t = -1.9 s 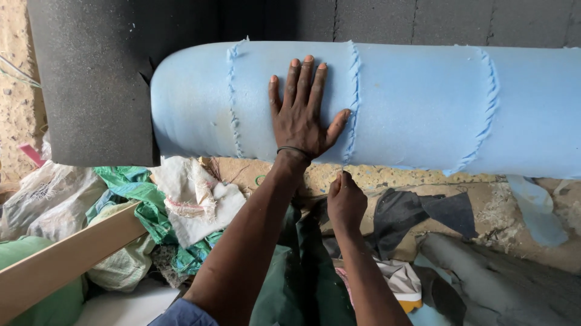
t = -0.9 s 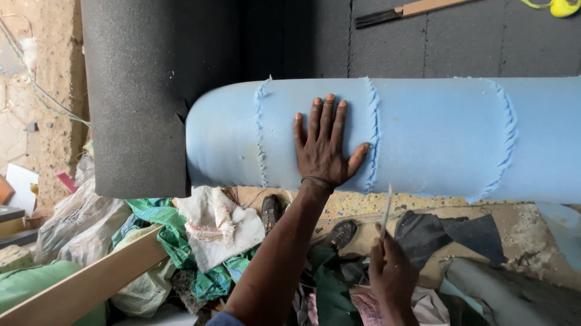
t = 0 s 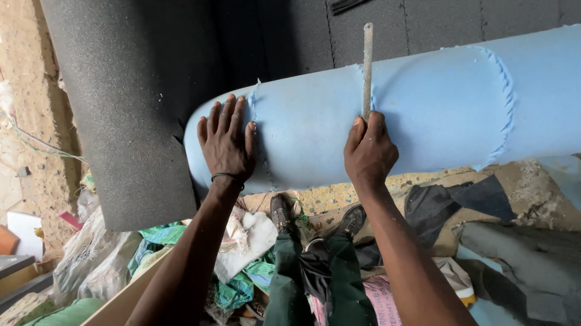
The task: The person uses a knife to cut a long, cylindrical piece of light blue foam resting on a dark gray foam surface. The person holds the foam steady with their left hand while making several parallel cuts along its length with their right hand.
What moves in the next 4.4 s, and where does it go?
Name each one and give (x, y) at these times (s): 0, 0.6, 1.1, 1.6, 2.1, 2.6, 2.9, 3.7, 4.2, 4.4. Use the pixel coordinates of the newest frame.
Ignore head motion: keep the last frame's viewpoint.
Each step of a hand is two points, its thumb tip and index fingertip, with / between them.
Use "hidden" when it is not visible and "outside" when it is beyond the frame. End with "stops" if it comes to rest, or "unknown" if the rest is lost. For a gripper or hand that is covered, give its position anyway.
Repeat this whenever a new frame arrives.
thin metal knife blade: (367, 74) (369, 74) (350, 97) (253, 138) (250, 111) (251, 116) (252, 143) (256, 166) (258, 179) (257, 168)
left hand: (254, 121)/(241, 98) (256, 123)/(247, 100) (256, 123)/(241, 97) (242, 122)/(229, 98) (240, 123)/(226, 97) stops
right hand: (360, 119)/(367, 120) (359, 121)/(367, 118) (354, 149)/(355, 136) (270, 193)/(263, 159) (262, 149)/(258, 122) (262, 148)/(260, 124) (261, 172)/(260, 143) (267, 203)/(266, 168) (272, 222)/(268, 187) (269, 202)/(264, 173)

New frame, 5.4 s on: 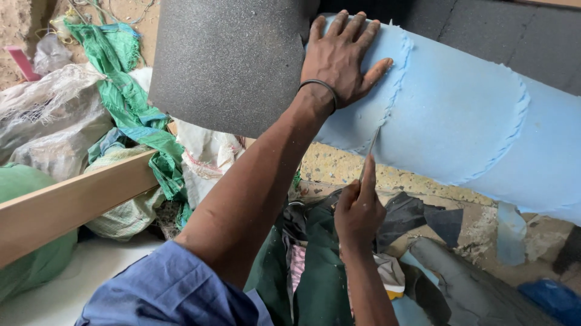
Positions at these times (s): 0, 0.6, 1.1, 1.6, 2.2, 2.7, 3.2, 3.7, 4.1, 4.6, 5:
thin metal knife blade: (372, 147) (358, 168) (363, 151) (350, 159) (341, 163) (346, 195) (416, 64) (404, 56) (378, 130) (331, 200) (374, 155)
left hand: (392, 60)/(376, 21) (391, 61)/(378, 22) (392, 60)/(382, 21) (389, 61)/(381, 22) (389, 58)/(377, 21) (384, 62)/(398, 23) (381, 60)/(374, 53) (384, 59)/(378, 49) (387, 59)/(387, 41) stops
right hand: (359, 181)/(371, 159) (343, 200)/(365, 182) (356, 158)/(356, 160) (342, 172)/(343, 170) (333, 174)/(331, 178) (332, 208)/(333, 198) (393, 128)/(407, 89) (390, 108)/(395, 77) (363, 172)/(380, 138) (327, 234)/(333, 211) (356, 205)/(363, 192)

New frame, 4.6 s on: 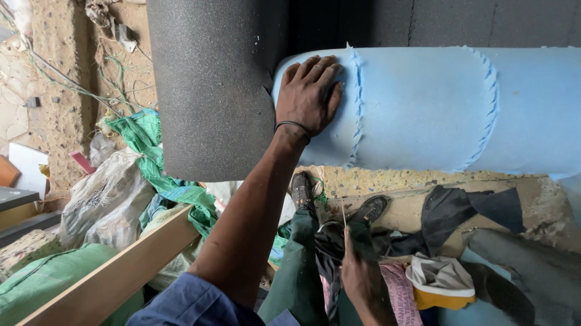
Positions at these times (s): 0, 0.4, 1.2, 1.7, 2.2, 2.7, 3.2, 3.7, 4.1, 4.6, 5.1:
thin metal knife blade: (344, 217) (366, 167) (351, 166) (356, 233) (446, 206) outside outside (570, 174) (541, 227) outside outside
left hand: (340, 88)/(338, 68) (347, 87)/(338, 67) (339, 90)/(335, 69) (350, 88)/(341, 67) (358, 84)/(345, 66) outside outside outside outside outside outside
right hand: (349, 252)/(348, 228) (361, 218)/(366, 204) (349, 182)/(353, 176) (363, 269)/(361, 259) (438, 253)/(451, 225) outside outside (563, 216)/(579, 182) (544, 286)/(548, 256) outside outside

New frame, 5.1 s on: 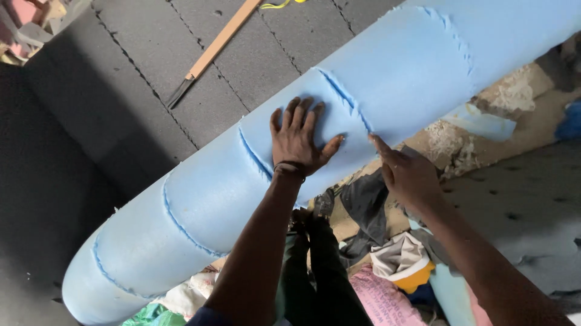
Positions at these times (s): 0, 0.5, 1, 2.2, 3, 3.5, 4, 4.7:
thin metal knife blade: (367, 129) (376, 166) (389, 184) (492, 8) (417, 2) (449, 16) (458, 24) (444, 38)
left hand: (340, 139)/(321, 108) (341, 140)/(322, 105) (341, 139)/(321, 106) (444, 29)/(418, 18) (440, 30)/(410, 16) (441, 30)/(411, 17) (447, 27)/(419, 7) (446, 25)/(417, 8)
right hand: (382, 160)/(376, 134) (394, 189)/(382, 172) (407, 216)/(397, 193) (536, 51)/(506, 22) (454, 27)/(428, 19) (486, 39)/(454, 27) (490, 55)/(461, 31) (477, 66)/(448, 45)

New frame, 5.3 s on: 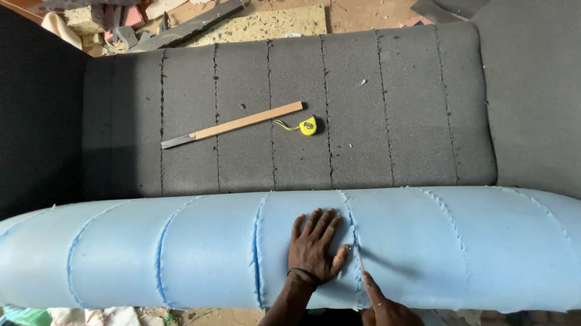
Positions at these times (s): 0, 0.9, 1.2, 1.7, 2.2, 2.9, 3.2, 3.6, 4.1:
thin metal knife blade: (360, 261) (358, 263) (360, 277) (360, 278) (360, 284) (358, 305) (357, 287) (361, 316) outside
left hand: (347, 248)/(340, 218) (347, 248)/(338, 218) (350, 268)/(338, 231) (349, 267)/(337, 231) (348, 267)/(336, 232) (348, 263)/(335, 230) stops
right hand: (375, 307)/(364, 272) (364, 307)/(361, 271) (366, 325)/(363, 284) (368, 323)/(361, 280) outside/(362, 290) outside/(362, 318) outside/(359, 293) outside outside

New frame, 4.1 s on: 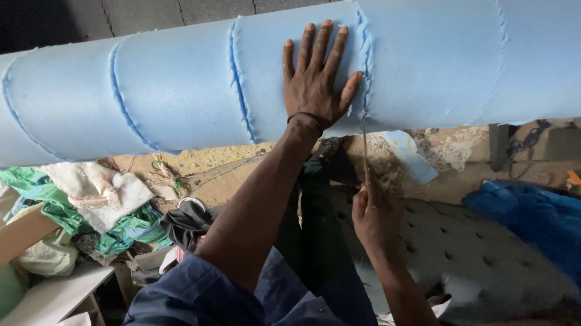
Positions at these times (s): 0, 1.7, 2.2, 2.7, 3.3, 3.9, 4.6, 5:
thin metal knife blade: (365, 149) (358, 134) (356, 137) (361, 104) (372, 39) (368, 42) (411, 128) outside
left hand: (360, 74)/(345, 30) (359, 73)/(343, 27) (360, 74)/(342, 27) (358, 71)/(341, 25) (364, 72)/(344, 25) (362, 72)/(346, 23) (367, 61)/(348, 22) (479, 23)/outside
right hand: (365, 186)/(369, 165) (355, 143)/(355, 151) (353, 146)/(354, 153) unknown

